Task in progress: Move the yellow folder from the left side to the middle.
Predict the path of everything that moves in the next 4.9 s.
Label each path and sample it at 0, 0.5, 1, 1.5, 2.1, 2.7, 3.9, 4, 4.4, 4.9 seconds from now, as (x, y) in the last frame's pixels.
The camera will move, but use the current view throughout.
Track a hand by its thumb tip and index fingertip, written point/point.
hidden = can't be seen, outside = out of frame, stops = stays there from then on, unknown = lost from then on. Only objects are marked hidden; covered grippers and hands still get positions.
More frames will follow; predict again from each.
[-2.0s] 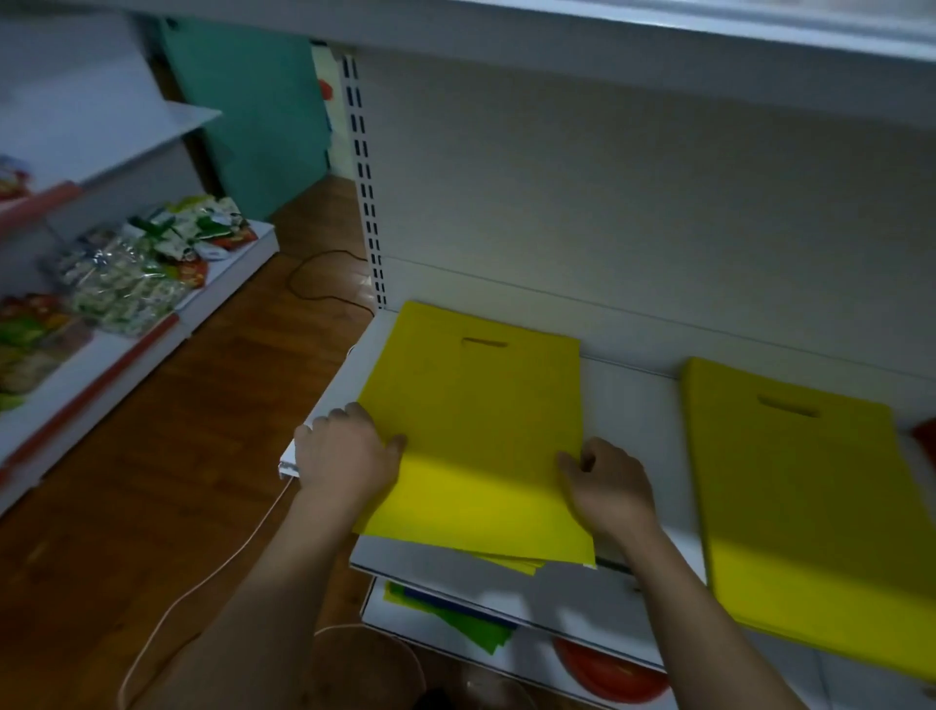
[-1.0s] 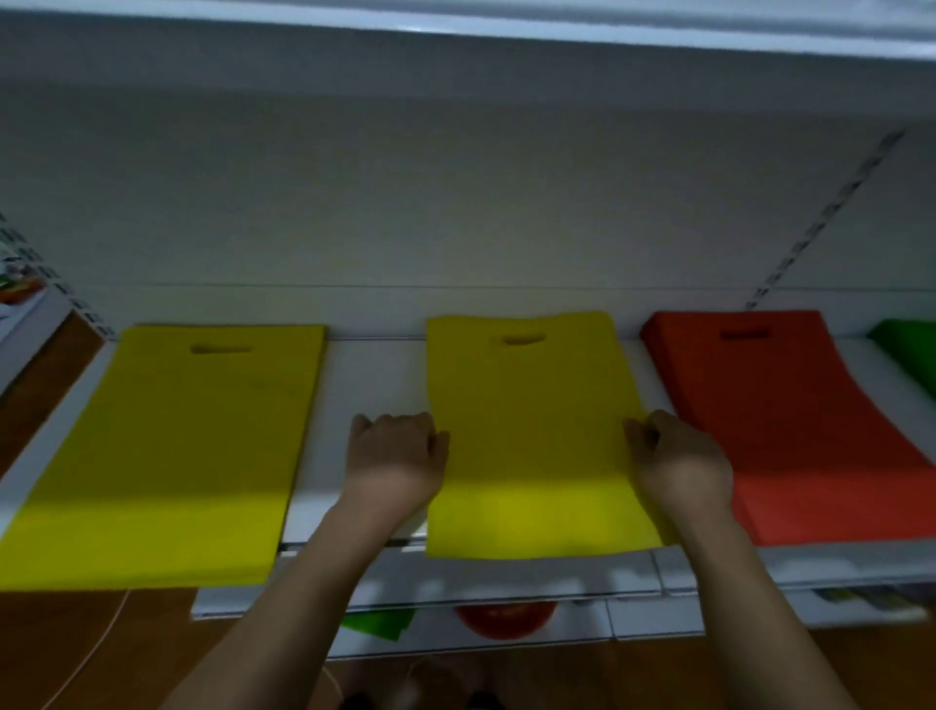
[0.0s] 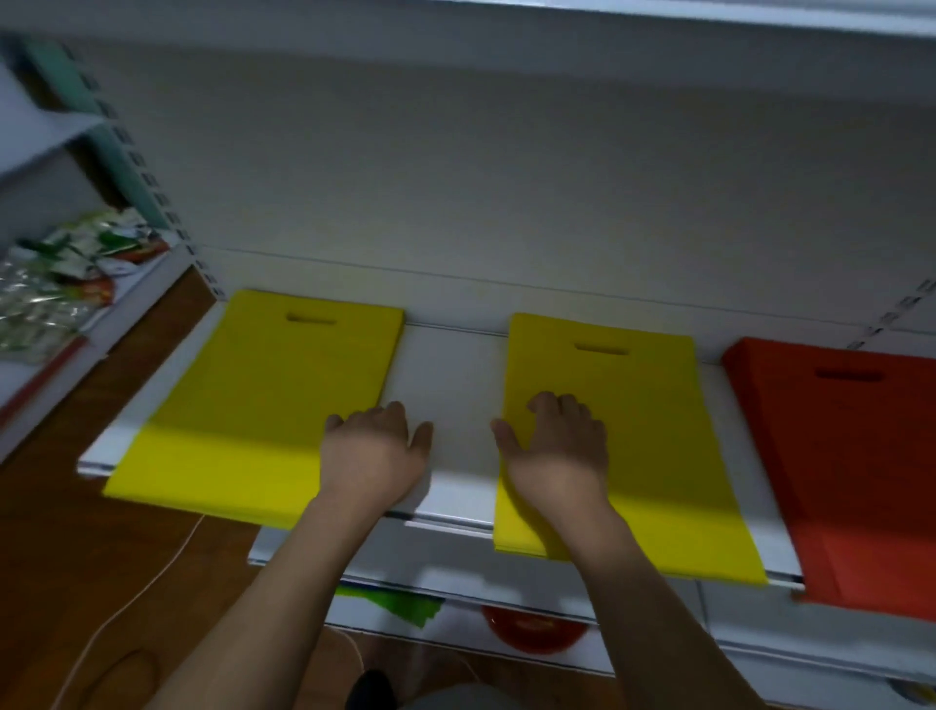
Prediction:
yellow bag with handle slot: (271, 403) (308, 409) (327, 408) (477, 419) (601, 440) (607, 438) (607, 438) (607, 438) hidden hidden
yellow bag with handle slot: hidden hidden hidden (264, 403) (264, 403) (264, 403) (345, 414) (378, 407) (575, 437) (605, 439)
left hand: (420, 429)/(390, 452) (186, 423)/(151, 432) (211, 412)/(181, 417) (370, 416)/(346, 433) (520, 457)/(483, 476) (463, 437)/(431, 453) (231, 401)/(209, 411) (262, 390)/(243, 403) (486, 432)/(462, 443) (517, 459)/(485, 469)
right hand: (498, 431)/(531, 431) (315, 419)/(371, 422) (373, 405)/(388, 431) (564, 417)/(587, 439) (700, 464)/(729, 468) (630, 423)/(664, 416) (421, 397)/(438, 423) (459, 395)/(475, 421) (679, 438)/(705, 470) (701, 453)/(721, 468)

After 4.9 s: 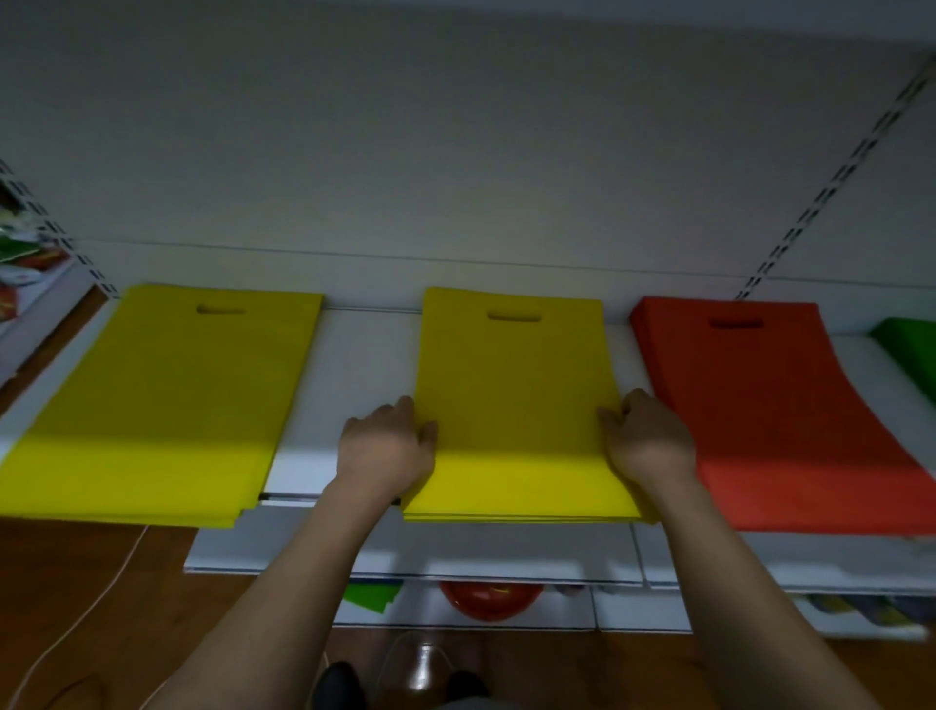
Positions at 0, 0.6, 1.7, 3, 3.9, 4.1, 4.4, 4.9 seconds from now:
yellow bag with handle slot: (175, 398) (175, 398) (282, 411) (515, 401) (515, 401) (515, 401) (515, 401) hidden
yellow bag with handle slot: hidden hidden (166, 386) (166, 386) (246, 400) (249, 404) (322, 391) (518, 402)
left hand: (429, 429)/(399, 443) (268, 413)/(249, 420) (117, 412)/(96, 431) (394, 429)/(365, 434) (88, 425)/(22, 416) (105, 418)/(62, 422) (185, 397)/(136, 425) (433, 421)/(386, 428)
right hand: (607, 407)/(626, 420) (344, 400)/(372, 395) (321, 386)/(339, 397) (546, 409)/(579, 405) (260, 410)/(287, 422) (272, 397)/(285, 413) (372, 358)/(397, 360) (604, 419)/(634, 439)

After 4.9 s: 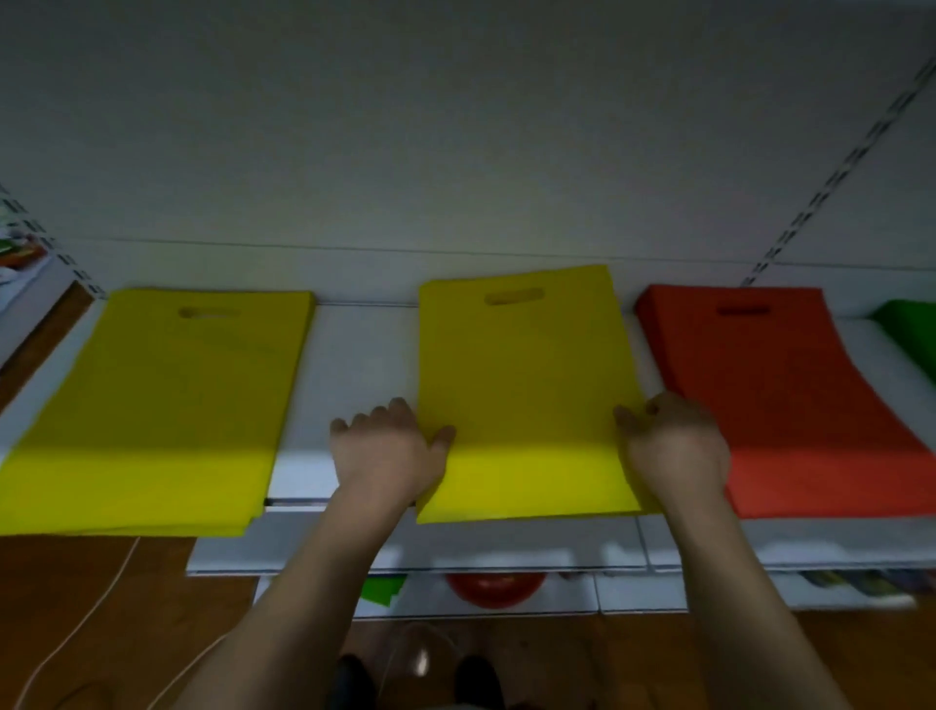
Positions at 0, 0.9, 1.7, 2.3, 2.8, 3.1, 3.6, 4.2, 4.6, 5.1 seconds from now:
yellow bag with handle slot: (161, 407) (161, 407) (230, 404) (430, 366) (523, 400) (524, 398) (543, 395) (543, 395) (543, 395) hidden
yellow bag with handle slot: hidden hidden hidden (163, 408) (163, 408) (163, 408) (163, 408) (191, 408) (233, 404) (503, 372)
left hand: (445, 419)/(396, 428) (268, 430)/(246, 453) (86, 431)/(32, 437) (316, 405)/(292, 434) (450, 431)/(411, 448) (447, 417)/(410, 439) (332, 420)/(308, 442) (79, 429)/(15, 423) (125, 418)/(104, 432) (419, 398)/(394, 411)
right hand: (618, 412)/(648, 431) (360, 421)/(386, 408) (268, 415)/(287, 431) (522, 373)/(547, 397) (613, 412)/(639, 418) (623, 414)/(637, 437) (419, 381)/(442, 373) (253, 413)/(285, 419) (305, 382)/(337, 379) (591, 376)/(614, 399)

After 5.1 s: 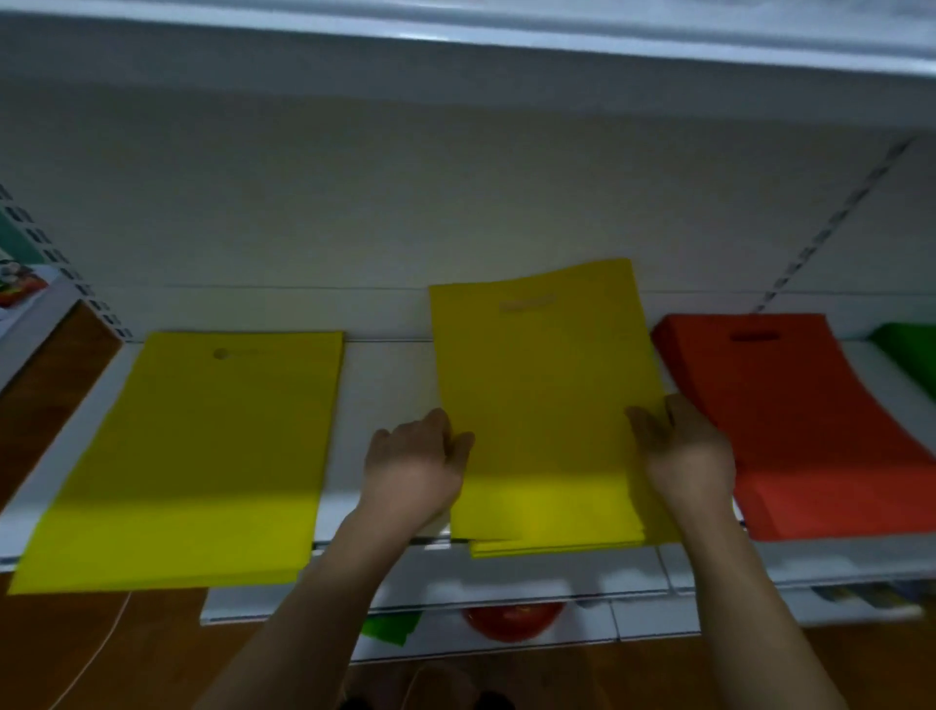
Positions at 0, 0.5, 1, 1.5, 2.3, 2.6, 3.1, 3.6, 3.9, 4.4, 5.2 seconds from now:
yellow bag with handle slot: (548, 407) (566, 427) (579, 425) (579, 425) (579, 425) (579, 425) hidden hidden hidden hidden hidden
yellow bag with handle slot: (197, 454) (197, 454) (197, 454) (261, 450) (313, 447) (432, 425) (558, 426) (562, 425) (584, 425) stops
yellow bag with handle slot: hidden hidden hidden hidden (185, 441) (185, 441) (185, 441) (185, 441) (185, 441) (256, 450) (382, 423)
left hand: (472, 435)/(443, 449) (495, 447)/(455, 448) (418, 457)/(391, 475) (148, 483)/(95, 483) (179, 452)/(134, 468) (332, 432)/(291, 464) (500, 447)/(449, 456) (495, 459)/(453, 470) (353, 472)/(322, 491) (119, 497)/(43, 496) (255, 457)/(216, 485)
right hand: (634, 408)/(656, 429) (645, 435)/(668, 462) (506, 438)/(523, 436) (289, 451)/(347, 452) (355, 415)/(377, 417) (504, 392)/(525, 405) (658, 439)/(685, 442) (633, 423)/(670, 419) (441, 442)/(459, 429) (284, 459)/(343, 452) (459, 416)/(480, 432)

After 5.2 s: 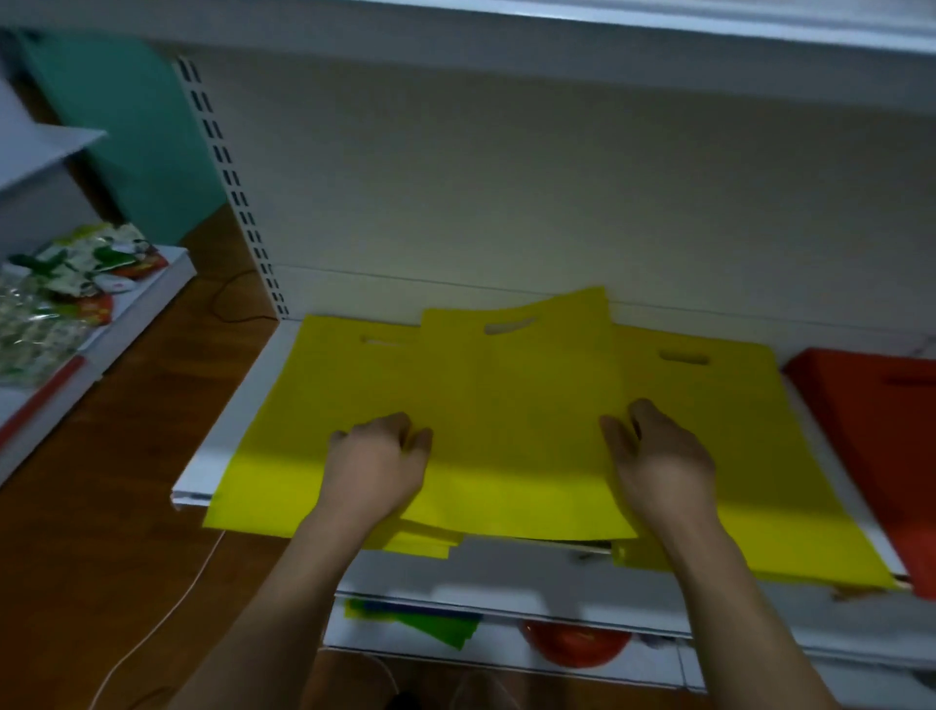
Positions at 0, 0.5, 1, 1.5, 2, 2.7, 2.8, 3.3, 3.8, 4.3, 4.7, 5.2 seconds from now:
yellow bag with handle slot: (519, 420) (694, 449) (699, 448) (713, 451) (713, 451) (713, 451) (713, 451) (713, 451) hidden hidden hidden hidden
yellow bag with handle slot: (319, 410) (319, 410) (319, 410) (319, 410) (376, 429) (393, 426) (400, 427) (598, 410) (699, 449) (710, 450) stops
left hand: (427, 434)/(394, 455) (637, 479)/(588, 477) (645, 463)/(597, 469) (560, 461)/(529, 468) (297, 461)/(253, 460) (298, 445)/(264, 443) (305, 435)/(284, 445) (517, 442)/(488, 463) (627, 464)/(584, 470) (565, 454)/(531, 477) (356, 457)/(326, 476) (293, 443)/(239, 436)
right hand: (610, 423)/(633, 440) (806, 466)/(840, 482) (801, 467)/(828, 474) (709, 452)/(732, 452) (456, 428)/(496, 430) (465, 441)/(492, 458) (476, 436)/(492, 454) (712, 426)/(730, 448) (817, 472)/(831, 499) (720, 457)/(737, 447) (470, 451)/(502, 447) (449, 446)/(475, 461)

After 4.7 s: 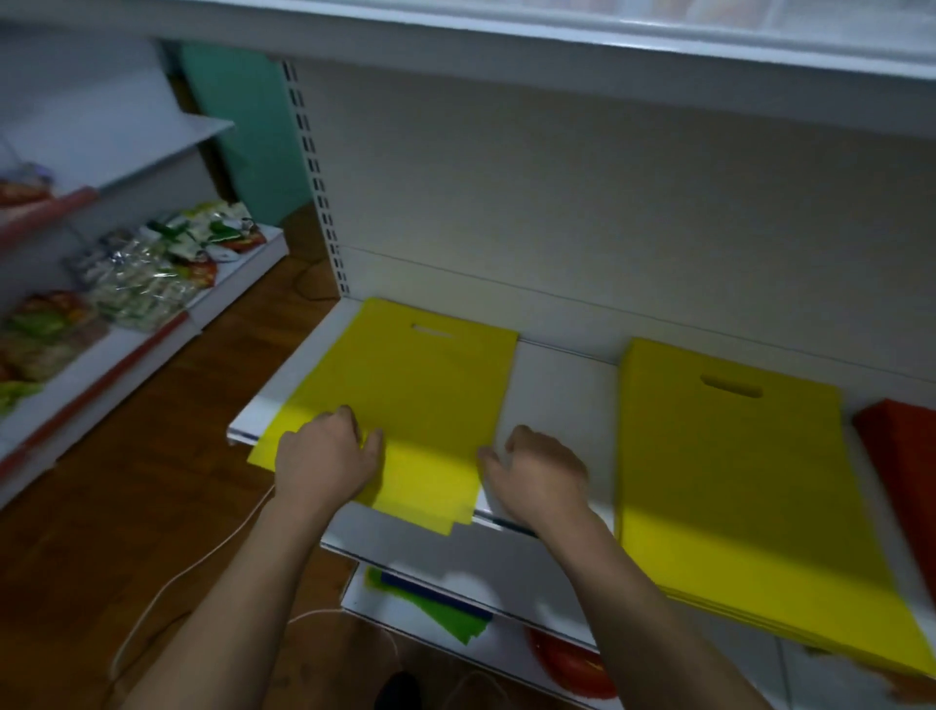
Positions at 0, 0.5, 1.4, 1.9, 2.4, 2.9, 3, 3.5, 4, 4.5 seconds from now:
yellow bag with handle slot: (402, 407) (406, 407) (701, 458) (723, 483) (740, 490) (740, 490) (740, 490) (740, 490) hidden hidden
yellow bag with handle slot: hidden hidden (395, 405) (395, 405) (395, 405) (402, 405) (411, 405) (478, 417) (736, 480) (725, 484)
left hand: (379, 426)/(350, 438) (328, 405)/(286, 391) (607, 485)/(571, 493) (658, 489)/(619, 480) (459, 445)/(425, 436) (328, 404)/(285, 387) (332, 404)/(291, 388) (389, 395)/(363, 411) (650, 462)/(618, 477) (669, 484)/(614, 490)
right hand: (482, 439)/(516, 442) (467, 433)/(487, 451) (838, 506)/(856, 543) (856, 520)/(870, 557) (553, 450)/(577, 447) (452, 419)/(493, 422) (461, 421)/(491, 430) (555, 389)/(574, 404) (857, 498)/(889, 534) (843, 503)/(859, 518)

